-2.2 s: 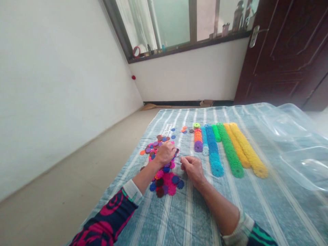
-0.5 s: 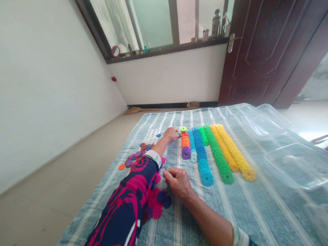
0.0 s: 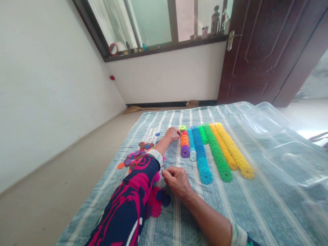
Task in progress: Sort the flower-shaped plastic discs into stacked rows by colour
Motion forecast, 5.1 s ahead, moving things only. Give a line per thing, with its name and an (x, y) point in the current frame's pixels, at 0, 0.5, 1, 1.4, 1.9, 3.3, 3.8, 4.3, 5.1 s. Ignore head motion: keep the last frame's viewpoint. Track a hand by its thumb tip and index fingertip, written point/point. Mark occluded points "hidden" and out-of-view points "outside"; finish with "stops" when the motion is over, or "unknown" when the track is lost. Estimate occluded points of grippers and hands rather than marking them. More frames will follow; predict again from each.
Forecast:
dark brown flower disc: hidden hidden hidden hidden hidden hidden (136, 185) (141, 181) (174, 139)
left hand: (178, 136)/(180, 136) (158, 152)/(158, 153) (151, 172)/(154, 170) (144, 160)/(146, 162) (131, 161)/(134, 162) (134, 161)/(135, 162) stops
right hand: (163, 171)/(166, 182) (165, 171)/(169, 184) (164, 175)/(169, 187) (164, 176)/(169, 187) (152, 202)/(150, 199) (154, 180)/(156, 184) (143, 176)/(145, 180) (145, 176)/(147, 181) (177, 137)/(176, 139)

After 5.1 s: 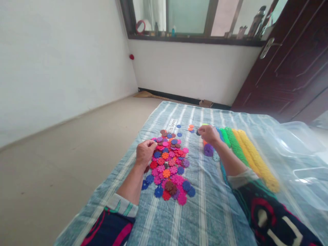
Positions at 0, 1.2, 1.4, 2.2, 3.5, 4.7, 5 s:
dark brown flower disc: (167, 165) (167, 165) (167, 165) (162, 166) (200, 132) stops
right hand: (200, 132)/(197, 133) (199, 130)/(198, 130) (183, 148)/(181, 149) (163, 169)/(165, 165) (203, 131)/(200, 131) (168, 158)/(169, 157) (166, 155)/(164, 155)

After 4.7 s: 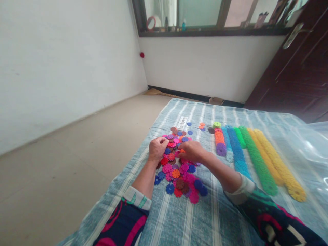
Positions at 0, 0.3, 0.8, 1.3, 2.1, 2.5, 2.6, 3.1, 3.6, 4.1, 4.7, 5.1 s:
dark brown flower disc: hidden hidden hidden hidden (181, 147) (210, 127) (211, 126) (210, 129) stops
right hand: (178, 154)/(179, 153) (176, 152)/(174, 151) (177, 147)/(177, 146) (175, 145)/(174, 144) (184, 148)/(183, 153) (211, 127)/(210, 128) (214, 126)/(212, 127) (214, 129)/(212, 129) (215, 129)/(214, 128) (213, 131)/(211, 127) stops

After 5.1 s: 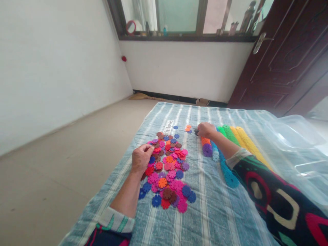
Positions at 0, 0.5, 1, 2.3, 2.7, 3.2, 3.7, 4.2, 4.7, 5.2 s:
pile of mixed flower discs: (167, 172) (167, 172) (168, 172) (168, 172) (168, 174) (169, 174) (169, 176) (171, 179) stops
left hand: (153, 147)/(154, 149) (153, 148)/(154, 150) (160, 150)/(160, 146) (189, 176)/(182, 170) (187, 171)/(177, 164) (184, 169)/(173, 161) (150, 153)/(154, 147) (166, 160)/(169, 157) (170, 157)/(169, 155) (155, 148)/(153, 150)
right hand: (200, 134)/(199, 131) (185, 163)/(187, 164) (199, 184)/(198, 189) (200, 180)/(199, 187) stops

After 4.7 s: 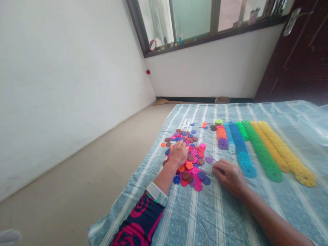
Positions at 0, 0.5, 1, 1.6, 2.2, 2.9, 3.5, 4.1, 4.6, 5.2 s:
dark blue flower disc: hidden hidden hidden hidden hidden (177, 140) (209, 157) (211, 160) (212, 162) (211, 159)
left hand: (187, 147)/(186, 146) (175, 140)/(173, 142) (177, 138)/(173, 137) (176, 139)/(174, 138) (176, 139)/(174, 136) (182, 141)/(179, 139) (211, 159)/(211, 156) (213, 165)/(215, 163) (212, 162)/(212, 162) (210, 158)/(211, 158)
right hand: (214, 168)/(213, 174) (214, 167)/(212, 173) (213, 165)/(211, 170) (213, 165)/(211, 170) (213, 164)/(211, 169) (213, 165)/(211, 170) (212, 161)/(209, 162) (214, 163)/(211, 166) (214, 162)/(212, 165) (213, 159)/(212, 164)

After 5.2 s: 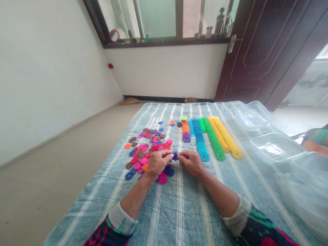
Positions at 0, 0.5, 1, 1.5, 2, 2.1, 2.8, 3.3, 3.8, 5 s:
dark blue flower disc: (175, 156) (175, 156) (175, 157) (190, 143) (192, 143) (192, 143) (193, 142) (193, 141) (194, 142) (192, 146)
left hand: (174, 155)/(175, 155) (174, 156)/(176, 155) (175, 156)/(177, 156) (173, 154)/(175, 155) (172, 155)/(175, 158) (173, 156)/(175, 159) (173, 156)/(176, 159) (173, 157)/(175, 160) (173, 157)/(175, 163) (134, 154)/(131, 160)
right hand: (177, 156)/(177, 161) (178, 156)/(177, 160) (177, 156)/(177, 158) (191, 143)/(191, 145) (194, 141)/(195, 143) (195, 141)/(195, 143) (195, 140)/(195, 139) (193, 142)/(193, 140) (194, 143)/(194, 141) (167, 168)/(169, 168)

